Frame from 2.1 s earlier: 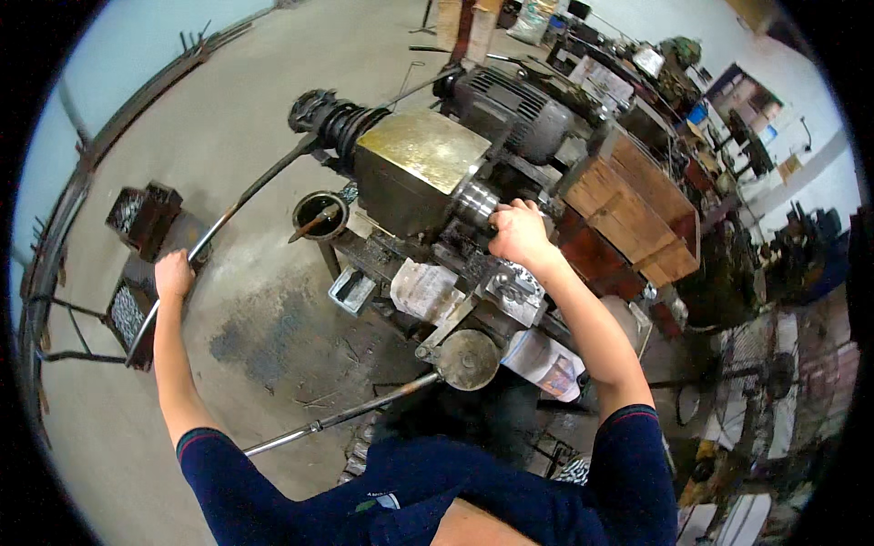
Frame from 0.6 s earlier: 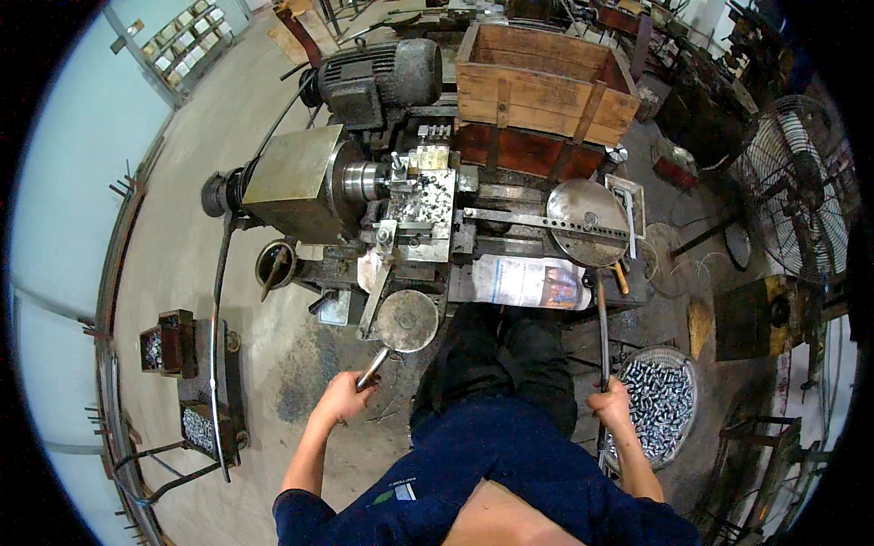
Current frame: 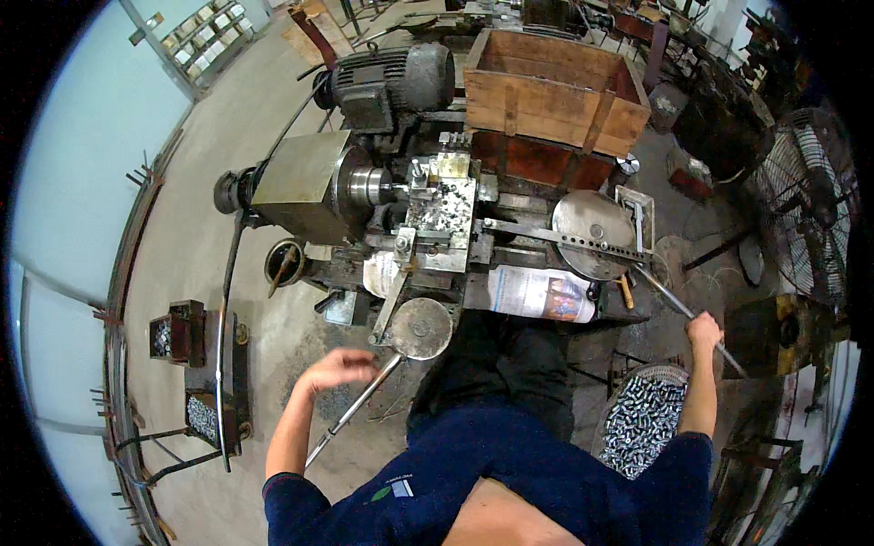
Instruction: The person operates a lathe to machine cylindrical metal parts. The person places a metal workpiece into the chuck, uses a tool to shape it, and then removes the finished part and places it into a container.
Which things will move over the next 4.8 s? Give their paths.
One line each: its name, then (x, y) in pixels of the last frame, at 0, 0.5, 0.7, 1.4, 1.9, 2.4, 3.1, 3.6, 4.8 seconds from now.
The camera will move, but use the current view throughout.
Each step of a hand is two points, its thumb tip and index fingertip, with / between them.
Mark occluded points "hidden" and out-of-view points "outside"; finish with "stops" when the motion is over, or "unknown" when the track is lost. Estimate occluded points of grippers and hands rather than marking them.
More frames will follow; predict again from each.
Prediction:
long curved steel clamping lever: (223, 314) (223, 314) (223, 314) (223, 314) (246, 320) (247, 312) (235, 298) (239, 297) (244, 308)
small cylindrical metal workpiece: (393, 187) (393, 187) (393, 187) (385, 182) (384, 185) (524, 53) hidden hidden hidden
small cylindrical metal workpiece: hidden hidden hidden hidden hidden hidden hidden (644, 379) (413, 283)
left hand: (371, 373)/(374, 359) (334, 306)/(322, 305) (351, 304)/(339, 313) (203, 336)/(198, 340) (263, 376)/(254, 384) (265, 348)/(267, 349) (248, 338)/(251, 343) (248, 339)/(251, 352) (411, 278)/(406, 289)
right hand: (693, 328)/(703, 321) (620, 372)/(628, 357) (612, 372)/(618, 358) (395, 211)/(393, 199) (393, 212)/(394, 205) (516, 95)/(518, 68) (684, 380)/(687, 377) (645, 379)/(652, 378) (421, 331)/(429, 320)

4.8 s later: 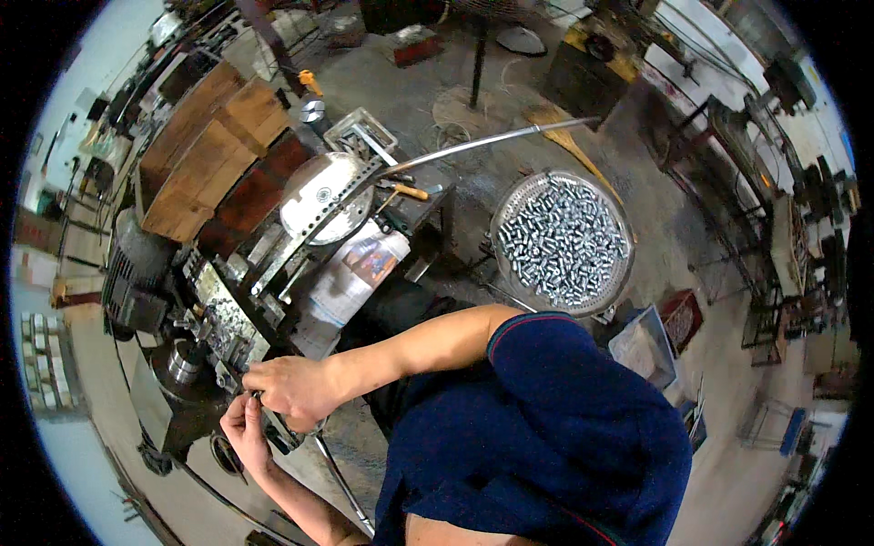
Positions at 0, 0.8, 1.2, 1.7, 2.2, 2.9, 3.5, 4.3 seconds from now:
long curved steel clamping lever: (218, 497) (218, 497) (266, 516) (257, 526) (246, 523) stops
steel cross-slide lever with small disc: (341, 485) (341, 485) (341, 485) (341, 485) (341, 485) (341, 485) (339, 456) (341, 457)
steel carriage feed lever with large disc: (489, 139) (489, 139) (489, 139) (489, 139) (489, 139) (492, 144) (478, 251) (487, 131)
lathe carriage with tool holders: (227, 318) (227, 318) (227, 318) (227, 318) (227, 318) (270, 290) (240, 315) (237, 316)
small cylindrical metal workpiece: (255, 394) (193, 346) (198, 339) stops
left hand: (248, 395)/(257, 402) (238, 504)/(228, 502) (307, 526)/(306, 534) outside (258, 521)/(253, 519) (300, 456)/(291, 454) (354, 455)/(349, 452) (360, 452)/(356, 446)
right hand: (292, 416)/(287, 404) (217, 346)/(210, 339) (217, 340)/(212, 332) (212, 342)/(206, 333) (230, 321)/(207, 319) (513, 148)/(519, 137) (518, 291)/(519, 289) (504, 124)/(508, 119)

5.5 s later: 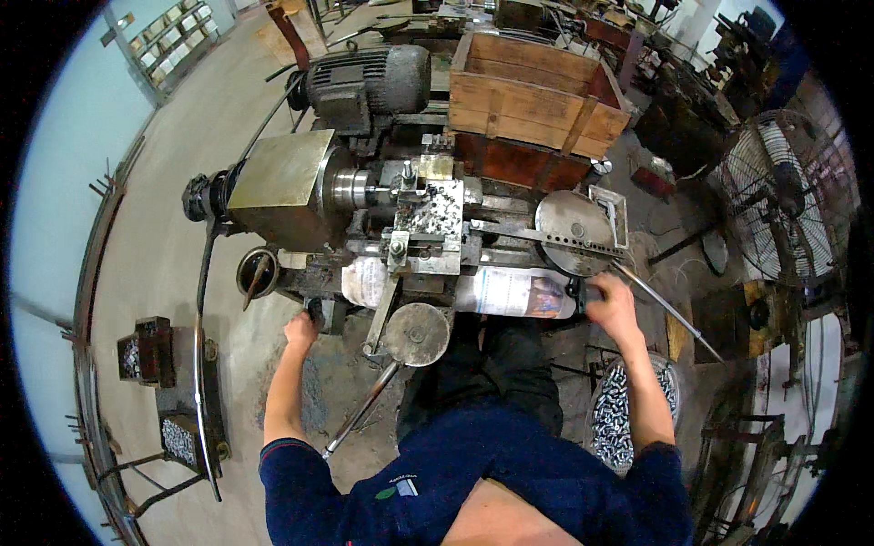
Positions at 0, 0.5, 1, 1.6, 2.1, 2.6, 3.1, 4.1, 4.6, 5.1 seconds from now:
long curved steel clamping lever: (199, 334) (199, 334) (226, 330) (219, 306) (206, 314) (207, 313) (208, 312) (222, 354) stops
small cylindrical metal workpiece: hidden hidden hidden hidden hidden hidden (631, 356) (438, 324) (388, 254) (374, 191)
left hand: (317, 321)/(306, 320) (178, 338)/(173, 337) (246, 377)/(241, 385) (233, 355)/(236, 362) (221, 355)/(225, 354) (224, 355)/(228, 358) (228, 369)/(213, 366) (429, 321)/(424, 327) (324, 319)/(319, 299) (248, 395)/(237, 400)
right hand: (592, 302)/(592, 283) (389, 213)/(386, 200) (393, 201)/(400, 190) (593, 257)/(593, 228) (642, 382)/(643, 382) (628, 365)/(634, 363) (628, 353)/(632, 351) (453, 366)/(440, 338) (407, 280)/(403, 262) (387, 211)/(386, 199)

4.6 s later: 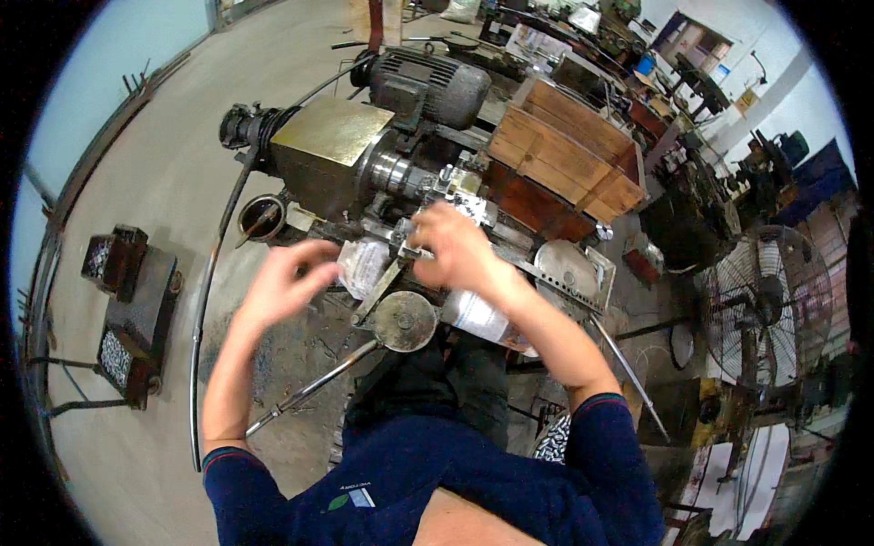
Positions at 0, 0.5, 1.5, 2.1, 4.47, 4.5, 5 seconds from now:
long curved steel clamping lever: (208, 277) (207, 278) (195, 241) (195, 241) (195, 241) (195, 241) (218, 264)
lathe carriage with tool holders: (462, 218) (462, 218) (462, 218) (434, 228) (450, 234) stops
small cylindrical metal workpiece: (414, 235) (408, 181) stops
left hand: (336, 270)/(335, 251) (213, 327)/(200, 329) (280, 288)/(272, 278) (286, 319)/(285, 305) (197, 237)/(191, 231) (179, 236)/(173, 232) (216, 314)/(201, 319)
right hand: (420, 265)/(422, 248) (412, 204)/(415, 193) (512, 255)/(510, 229) (625, 396)/(630, 395) (424, 205)/(425, 192) (418, 203)/(419, 191) (431, 197)/(437, 189)

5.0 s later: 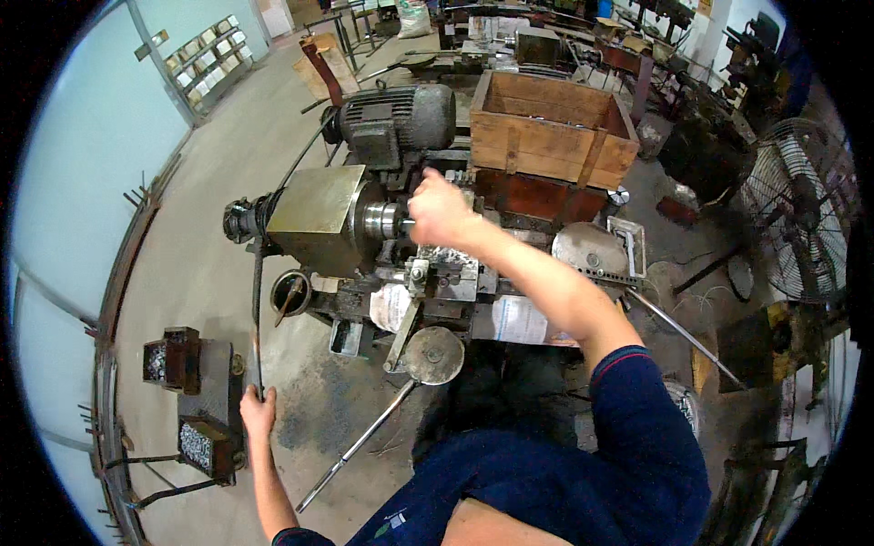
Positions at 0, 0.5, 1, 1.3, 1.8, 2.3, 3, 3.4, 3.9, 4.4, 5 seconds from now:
long curved steel clamping lever: (257, 348) (255, 323) (250, 322) (247, 325) (253, 363) (253, 363) (253, 363) (256, 363) (259, 361) (220, 353) (233, 339)
small cylindrical metal workpiece: hidden hidden hidden (638, 408) (645, 350) (470, 318) (420, 259) (413, 218) (413, 215) (420, 215) (409, 220)
left hand: (272, 388)/(260, 396) (257, 368)/(258, 372) (251, 359)/(252, 365) (255, 361)/(252, 369) (311, 354)/(299, 331) (464, 323)/(455, 331) (355, 320)/(351, 296) (272, 404)/(263, 402) (274, 398)/(266, 402) (212, 391)/(207, 389) (346, 349)/(335, 344)
right hand: (426, 229)/(429, 219) (630, 240)/(629, 209) (641, 414)/(647, 409) (639, 408)/(648, 404) (642, 371)/(642, 351) (482, 362)/(464, 333) (430, 278)/(420, 265) (422, 243)/(423, 230) (416, 240)/(418, 227) (422, 238)/(422, 228) (563, 282)/(556, 258)

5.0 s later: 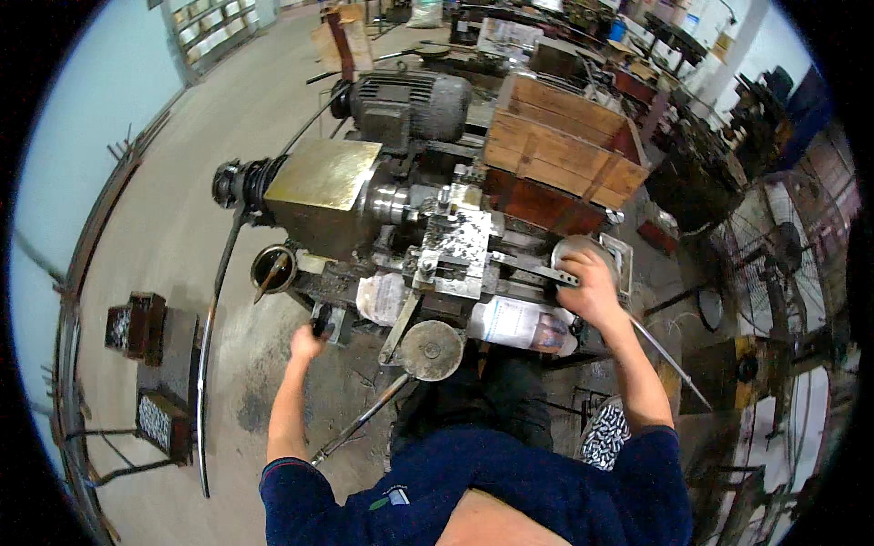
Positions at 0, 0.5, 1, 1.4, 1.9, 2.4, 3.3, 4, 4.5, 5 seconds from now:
long curved steel clamping lever: (210, 317) (210, 317) (210, 317) (210, 317) (210, 317) (210, 317) (233, 317) (233, 299) (224, 288) (227, 305)
steel carriage feed lever with large disc: (669, 358) (659, 354) (595, 398) (604, 395) (667, 354) stops
small cylindrical metal workpiece: (415, 207) (415, 207) (415, 207) (415, 207) (415, 207) (415, 207) (397, 208) hidden hidden hidden
small cylindrical metal workpiece: hidden hidden hidden hidden hidden hidden hidden hidden (626, 422) (623, 402)
left hand: (324, 335)/(312, 328) (306, 336)/(301, 328) (316, 382)/(311, 373) (306, 386)/(301, 379) (311, 323)/(301, 317) (323, 332)/(312, 328) (247, 361)/(231, 368) (240, 348)/(238, 354) (232, 335)/(231, 345) (238, 353)/(230, 357)
right hand: (565, 292)/(561, 268) (663, 371)/(670, 367) (583, 441)/(591, 437) (598, 432)/(601, 432) (636, 361)/(659, 335) (613, 370)/(619, 355) (409, 235)/(408, 227) (578, 228)/(573, 194) (626, 423)/(628, 422) (623, 405)/(628, 406)

